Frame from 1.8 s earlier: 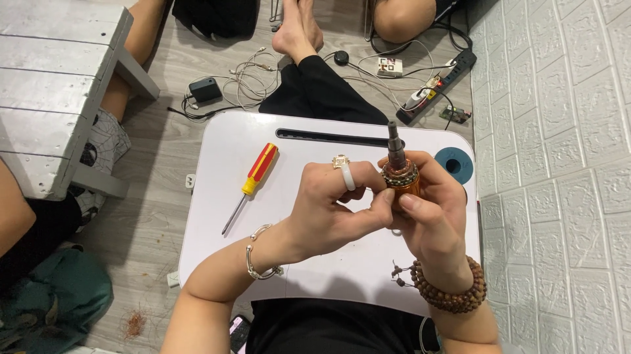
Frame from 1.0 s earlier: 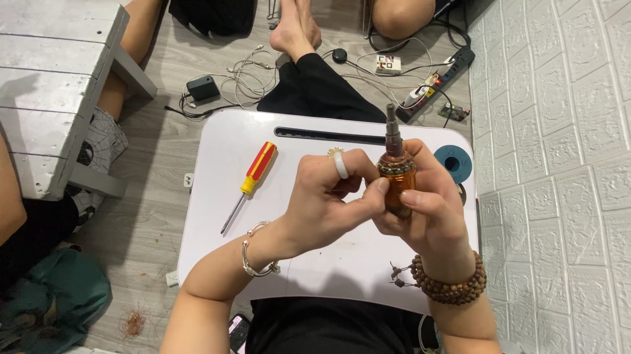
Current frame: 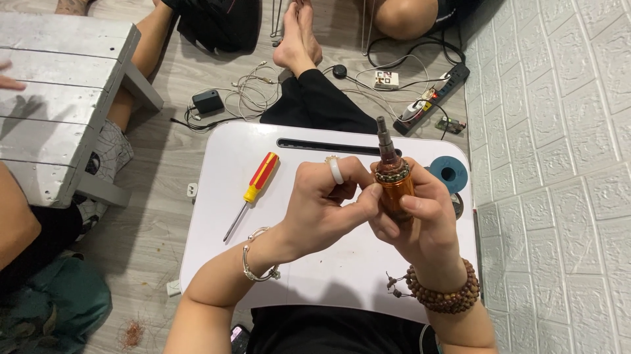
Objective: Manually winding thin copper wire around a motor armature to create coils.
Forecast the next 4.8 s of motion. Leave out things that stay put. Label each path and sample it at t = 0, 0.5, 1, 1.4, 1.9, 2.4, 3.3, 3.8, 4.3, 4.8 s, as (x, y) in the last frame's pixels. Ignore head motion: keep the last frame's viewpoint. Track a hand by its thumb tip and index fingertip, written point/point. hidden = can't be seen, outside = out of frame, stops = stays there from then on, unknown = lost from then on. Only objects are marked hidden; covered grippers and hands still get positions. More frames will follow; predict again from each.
copper-wound motor armature: (393, 176) (397, 183) (406, 186) (400, 186) (404, 188) (396, 185) (405, 190) (408, 194) (408, 190) (404, 195)
left hand: (379, 185)/(373, 197) (382, 193)/(376, 205) (383, 188)/(373, 200) (385, 197)/(377, 207) (386, 199)/(378, 209) (384, 198)/(373, 209) (383, 200)/(375, 210) (385, 201)/(379, 212) (383, 196)/(377, 206) (388, 207)/(379, 217)
right hand: (404, 199)/(377, 168) (414, 200)/(374, 175) (418, 204)/(398, 172) (424, 193)/(385, 185) (408, 209)/(383, 179) (405, 201)/(390, 179) (412, 205)/(398, 181) (421, 198)/(383, 186) (414, 204)/(404, 168) (415, 208)/(385, 181)

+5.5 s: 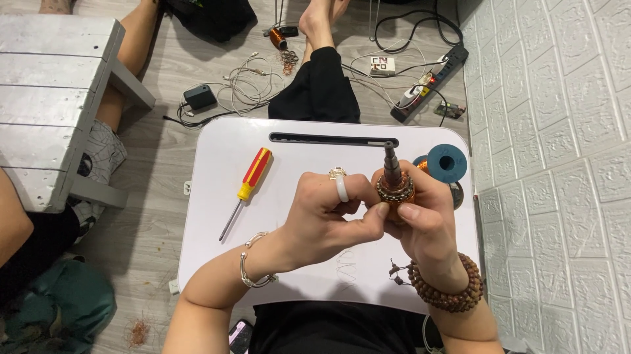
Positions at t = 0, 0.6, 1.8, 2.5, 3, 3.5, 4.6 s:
copper-wound motor armature: (395, 190) (393, 185) (400, 189) (409, 178) (406, 173) (390, 171) (365, 177)
thin copper wire strand: hidden hidden (378, 189) (378, 197) (381, 204) (380, 223) (381, 245)
left hand: (383, 205)/(371, 215) (380, 194)/(370, 206) (377, 189)/(369, 201) (372, 198)/(363, 209) (365, 213)/(358, 227) (370, 254)/(357, 255) (380, 295)/(362, 297)
right hand: (399, 210)/(371, 185) (394, 205)/(391, 168) (411, 201)/(377, 176) (411, 201)/(401, 154) (403, 196)/(408, 149) (379, 195)/(400, 154) (343, 193)/(364, 151)

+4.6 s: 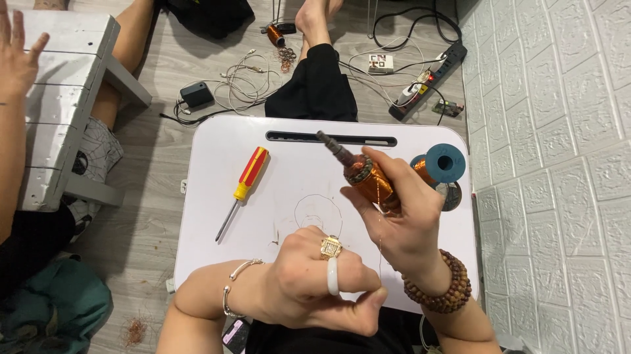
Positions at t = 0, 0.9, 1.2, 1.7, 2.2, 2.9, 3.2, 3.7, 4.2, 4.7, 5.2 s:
copper-wound motor armature: (365, 176) (375, 174) (381, 167) (390, 155) (403, 150) (409, 146) (414, 147) (417, 145) (423, 153) (462, 166) (488, 151)
thin copper wire strand: (381, 246) (383, 249) (387, 253) (382, 266) (369, 264) (324, 254) (313, 260) (306, 262) (288, 252) (300, 211) (307, 218)
left hand: (379, 297)/(361, 299) (375, 322)/(355, 326) (376, 337)/(351, 342) (370, 346)/(338, 346) (331, 343)/(317, 349) (268, 331)/(244, 344) (243, 330)/(220, 346) (192, 336)/outside (127, 326)/(124, 345) (126, 253)/(134, 260) (170, 279)/(169, 283)
right hand: (343, 193)/(363, 150) (351, 194)/(364, 147) (366, 187)/(375, 155) (387, 179)/(369, 146) (378, 172)/(377, 138) (391, 169)/(382, 136) (389, 167)/(394, 143) (403, 165)/(394, 135) (407, 172)/(394, 145) (453, 185)/(442, 143) (475, 172)/(489, 125)

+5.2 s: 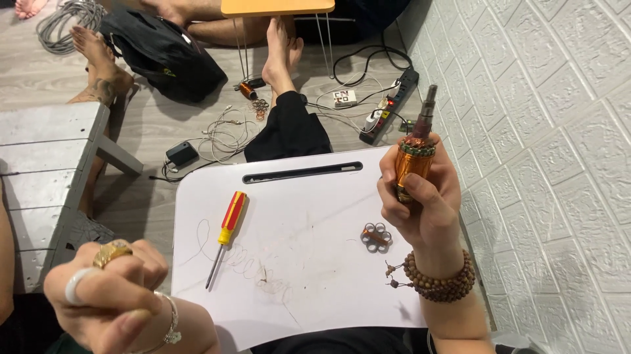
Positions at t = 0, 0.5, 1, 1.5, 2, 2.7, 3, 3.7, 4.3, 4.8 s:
copper-wound motor armature: (415, 157) (409, 167) (415, 165) (421, 186) (417, 175) (410, 164) (410, 168) (414, 182) (393, 194) (389, 203)
thin copper wire strand: (271, 241) (267, 205) (278, 182) (309, 172) (314, 166) (312, 164) (306, 169) (317, 176) (312, 181) (314, 188)
left hand: (146, 311)/(147, 317) (107, 237)/(109, 237) (151, 191)/(147, 185) (224, 152)/(221, 152) (236, 150)/(233, 154) (230, 157)/(225, 158) (226, 164)/(222, 166) (240, 164)/(235, 165) (249, 161)/(246, 164) (257, 163)/(253, 167)
right hand: (409, 177)/(411, 135) (409, 186)/(402, 149) (424, 176)/(400, 146) (439, 189)/(398, 176) (424, 187)/(389, 161) (421, 177)/(406, 154) (428, 174)/(388, 153) (424, 193)/(393, 164) (415, 193)/(363, 184) (397, 227)/(375, 190)

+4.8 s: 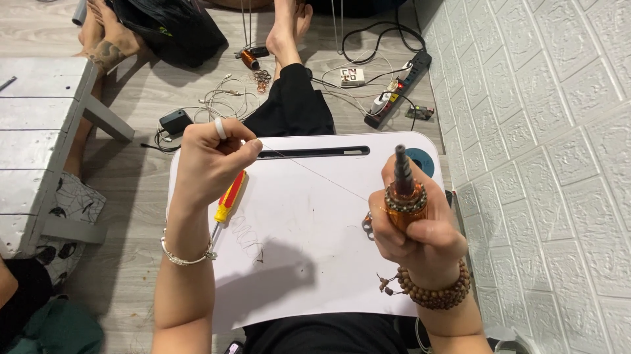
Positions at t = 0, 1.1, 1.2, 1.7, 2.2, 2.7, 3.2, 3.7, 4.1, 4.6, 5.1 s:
copper-wound motor armature: (405, 201) (404, 186) (403, 185) (413, 182) (400, 170) (398, 182) (397, 180) (398, 181) (398, 177) (397, 179) (405, 190)
thin copper wire strand: (320, 176) (321, 170) (321, 170) (323, 171) (319, 166) (321, 170) (320, 170) (320, 171) (319, 170) (323, 173) (338, 179)
left hand: (260, 145)/(256, 149) (258, 147)/(255, 150) (258, 148)/(254, 151) (256, 156)/(254, 157) (253, 152)/(250, 156) (257, 153)/(255, 153) (256, 154)/(258, 152) (256, 156)/(258, 154) (254, 158)/(256, 157) (264, 161)/(264, 164) (291, 165)/(291, 171)
right hand: (412, 227)/(392, 186) (424, 189)/(379, 181) (424, 190)/(376, 181) (426, 192)/(388, 182) (410, 184)/(381, 154) (411, 191)/(379, 166) (404, 197)/(374, 168) (406, 198)/(372, 172) (403, 193)/(386, 158) (410, 195)/(374, 163) (416, 207)/(391, 165)

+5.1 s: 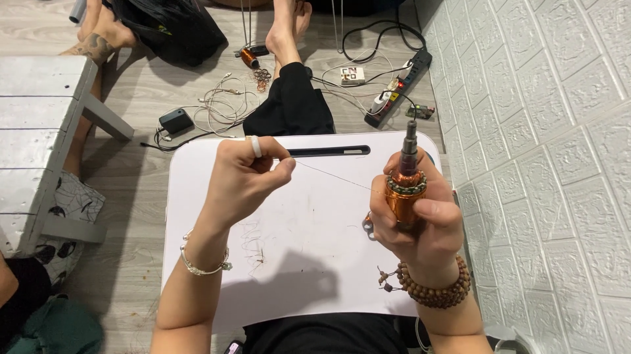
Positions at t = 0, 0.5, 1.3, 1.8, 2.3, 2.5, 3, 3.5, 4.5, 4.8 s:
copper-wound motor armature: (405, 189) (404, 190) (393, 182) (392, 184) (384, 162) (386, 159) (391, 178) (393, 184) (389, 187) (385, 190)
thin copper wire strand: (337, 177) (336, 178) (334, 176) (333, 178) (329, 166) (329, 166) (335, 180) (335, 187) stops
left hand: (291, 164)/(291, 169) (290, 164)/(290, 171) (296, 164)/(296, 173) (296, 166)/(296, 174) (293, 163)/(293, 171) (292, 163)/(292, 173) (298, 172)/(296, 181) (297, 178)/(295, 189) stops
right hand: (416, 205)/(391, 163) (406, 216)/(385, 166) (409, 197)/(364, 173) (395, 205)/(382, 160) (401, 164)/(370, 141) (403, 163)/(367, 139) (405, 188)/(370, 161) (399, 203)/(369, 174) (398, 207)/(361, 182) (390, 211)/(357, 188)

